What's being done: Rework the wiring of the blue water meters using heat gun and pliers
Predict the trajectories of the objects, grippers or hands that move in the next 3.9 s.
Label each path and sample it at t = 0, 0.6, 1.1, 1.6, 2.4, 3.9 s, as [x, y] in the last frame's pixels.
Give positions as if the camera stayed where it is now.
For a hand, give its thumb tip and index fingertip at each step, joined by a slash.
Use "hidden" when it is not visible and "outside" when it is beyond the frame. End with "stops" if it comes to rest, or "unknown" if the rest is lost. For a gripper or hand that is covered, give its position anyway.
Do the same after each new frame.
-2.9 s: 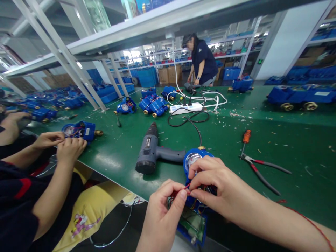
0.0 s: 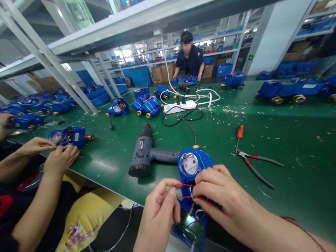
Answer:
left hand: [175, 186]/[182, 187] [182, 195]/[189, 202] [188, 196]/[196, 203] [193, 196]/[194, 208] [194, 187]/[190, 199] [181, 179]/[178, 189]
right hand: [194, 197]/[194, 205] [198, 192]/[197, 201] [199, 190]/[198, 198] [197, 191]/[200, 201] [201, 192]/[205, 206] [202, 190]/[204, 202]

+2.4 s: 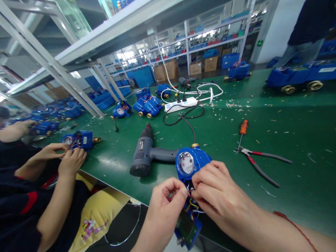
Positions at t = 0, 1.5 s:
left hand: [188, 187]/[184, 198] [174, 179]/[171, 188]

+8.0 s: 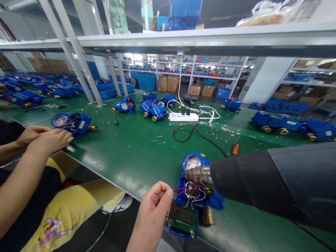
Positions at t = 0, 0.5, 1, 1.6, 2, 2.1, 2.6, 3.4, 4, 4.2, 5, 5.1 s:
open blue water meter with wires: [197, 190] [198, 186] [197, 183] stops
left hand: [174, 186]/[171, 202] [174, 188]/[170, 205] [180, 188]/[176, 204] [179, 188]/[177, 201] [178, 188]/[177, 199] [181, 188]/[178, 200] [189, 194]/[185, 199] [188, 195]/[181, 203] [188, 192]/[181, 206] [187, 192]/[180, 206] [181, 194]/[177, 207] [181, 193]/[177, 207]

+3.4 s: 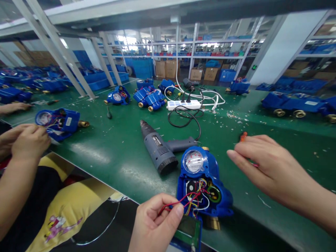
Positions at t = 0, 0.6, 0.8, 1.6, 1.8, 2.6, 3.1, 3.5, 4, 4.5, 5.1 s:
left hand: [188, 205]/[180, 212] [187, 203]/[180, 215] [186, 203]/[179, 215] [179, 205]/[176, 216] [179, 204]/[175, 217] [171, 196]/[169, 212] [189, 204]/[198, 209] [201, 213]/[201, 231] [187, 200]/[190, 210] [171, 195]/[171, 212] [192, 214]/[193, 211]
right hand: [228, 156]/[237, 166] [188, 196]/[195, 206] [198, 178]/[206, 189] [192, 196]/[198, 207] [192, 193]/[199, 204] [191, 194]/[193, 204] [198, 198]/[202, 213] outside [252, 156]/[244, 152] [209, 167]/[213, 180] [203, 206]/[199, 211]

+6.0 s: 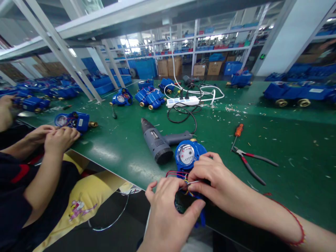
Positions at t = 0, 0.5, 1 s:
left hand: [193, 200]/[188, 193] [178, 189]/[182, 187] unknown
right hand: [186, 186]/[192, 190] [192, 181]/[193, 186] [191, 181]/[194, 186]

